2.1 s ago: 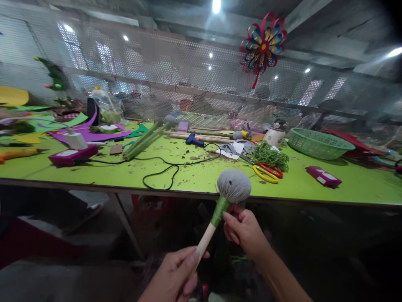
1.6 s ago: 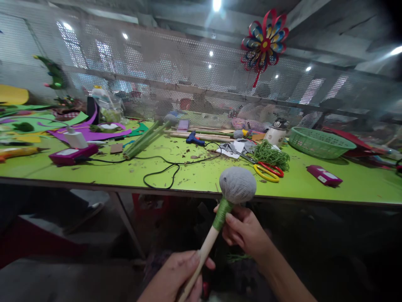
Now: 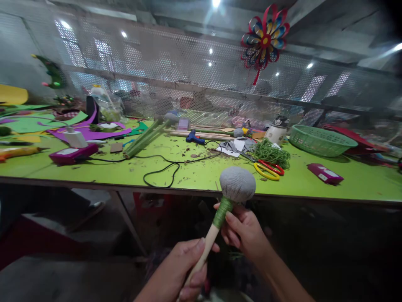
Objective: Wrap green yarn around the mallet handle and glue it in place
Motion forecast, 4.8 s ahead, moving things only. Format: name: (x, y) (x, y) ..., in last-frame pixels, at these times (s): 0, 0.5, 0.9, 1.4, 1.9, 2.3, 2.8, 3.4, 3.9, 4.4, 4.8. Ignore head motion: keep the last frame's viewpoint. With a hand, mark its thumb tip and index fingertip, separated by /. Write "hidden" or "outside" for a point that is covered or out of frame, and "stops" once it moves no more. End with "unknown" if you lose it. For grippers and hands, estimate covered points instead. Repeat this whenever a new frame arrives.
wooden mallet with grey fabric head: (216, 226) (210, 221) (211, 216) (208, 213) (206, 212) (206, 212) (210, 213) (206, 211) (206, 210) (204, 209) (201, 206)
left hand: (207, 237)/(218, 250) (214, 226)/(209, 203) (211, 220)/(212, 202) (208, 220)/(208, 203) (206, 218)/(205, 202) (207, 218)/(206, 201) (211, 218)/(210, 205) (209, 210)/(210, 200) (206, 211)/(211, 201) (205, 209)/(209, 201) (202, 208)/(202, 197)
right hand: (225, 213)/(215, 207) (220, 210)/(215, 214) (223, 206)/(218, 213) (217, 208)/(219, 212) (215, 208)/(218, 209) (216, 210)/(216, 217) (219, 209)/(221, 216) (216, 209)/(216, 214) (222, 209)/(219, 212) (221, 211)/(223, 222) (221, 213)/(222, 221)

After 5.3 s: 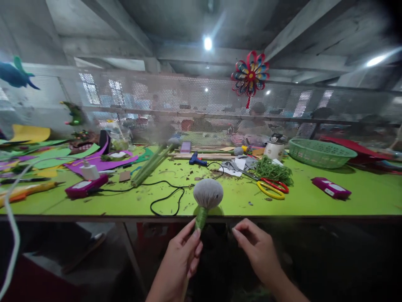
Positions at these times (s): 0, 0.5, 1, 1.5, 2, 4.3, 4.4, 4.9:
wooden mallet with grey fabric head: (200, 225) (158, 192) (148, 179) (172, 165) (193, 167) stops
blue hot glue gun: (197, 160) (197, 160) (193, 159) (216, 148) (225, 162) (219, 170) stops
left hand: (202, 228)/(198, 218) (163, 193)/(161, 192) (151, 180)/(150, 179) (174, 164)/(173, 162) (194, 165)/(191, 164) stops
right hand: (235, 229)/(236, 238) (200, 159)/(201, 158) (194, 161)/(196, 158) (214, 154)/(211, 154) (224, 169)/(219, 165) (218, 176)/(213, 167) (219, 176)/(213, 168) (219, 175)/(214, 170)

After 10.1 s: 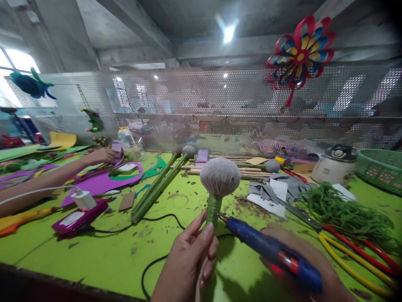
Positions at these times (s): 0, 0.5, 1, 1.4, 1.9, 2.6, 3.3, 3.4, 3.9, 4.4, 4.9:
wooden mallet with grey fabric head: (212, 220) (206, 221) (190, 228) (190, 247) (205, 275) (207, 269) (206, 272) (206, 273) (211, 270) (217, 267) (221, 275)
blue hot glue gun: (272, 250) (263, 233) (235, 219) (237, 227) (241, 227) stops
left hand: (216, 223)/(213, 213) (208, 224)/(208, 219) (195, 233)/(193, 217) (195, 255)/(191, 227) (208, 282)/(201, 242) (211, 281)/(204, 242) (210, 280)/(203, 243) (210, 282)/(203, 244) (216, 276)/(206, 240) (221, 272)/(214, 240) (223, 273)/(229, 252)
right hand: (269, 253)/(259, 245) (265, 246)/(259, 243) (243, 234)/(239, 226) (242, 245)/(236, 239) outside (225, 299)/(223, 291) (221, 296)/(212, 300) (223, 298)/outside (235, 276)/(234, 291) (234, 263)/(235, 274) (234, 262)/(235, 270)

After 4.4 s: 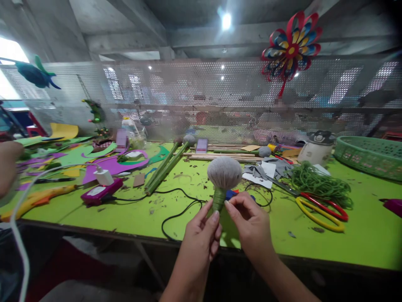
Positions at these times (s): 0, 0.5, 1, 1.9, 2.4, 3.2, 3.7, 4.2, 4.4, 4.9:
wooden mallet with grey fabric head: (217, 211) (220, 214) (220, 218) (217, 222) (205, 219) (198, 226) (194, 230) (192, 220) (192, 217) (190, 227)
left hand: (220, 212)/(214, 199) (221, 211)/(225, 204) (220, 213)/(228, 209) (216, 212)/(221, 217) (211, 204)/(219, 210) unknown
right hand: (229, 204)/(229, 211) (229, 204)/(229, 210) (227, 204)/(231, 209) (244, 208)/(243, 210) (288, 212)/(288, 227) (332, 244)/(323, 251) outside outside outside outside

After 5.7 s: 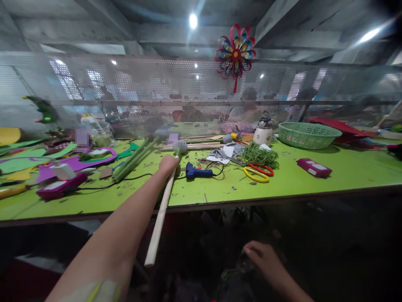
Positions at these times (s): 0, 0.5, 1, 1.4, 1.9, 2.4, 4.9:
long green yarn strand: (237, 262) (241, 257) (248, 275) (252, 250) (261, 244) (249, 279) (199, 297)
right hand: (245, 249)/(246, 259) (245, 244)/(246, 253) (248, 258)/(257, 272) (291, 223)/(299, 233) (338, 200)/(353, 215) (306, 226)/(309, 233) (209, 281)/(215, 287)

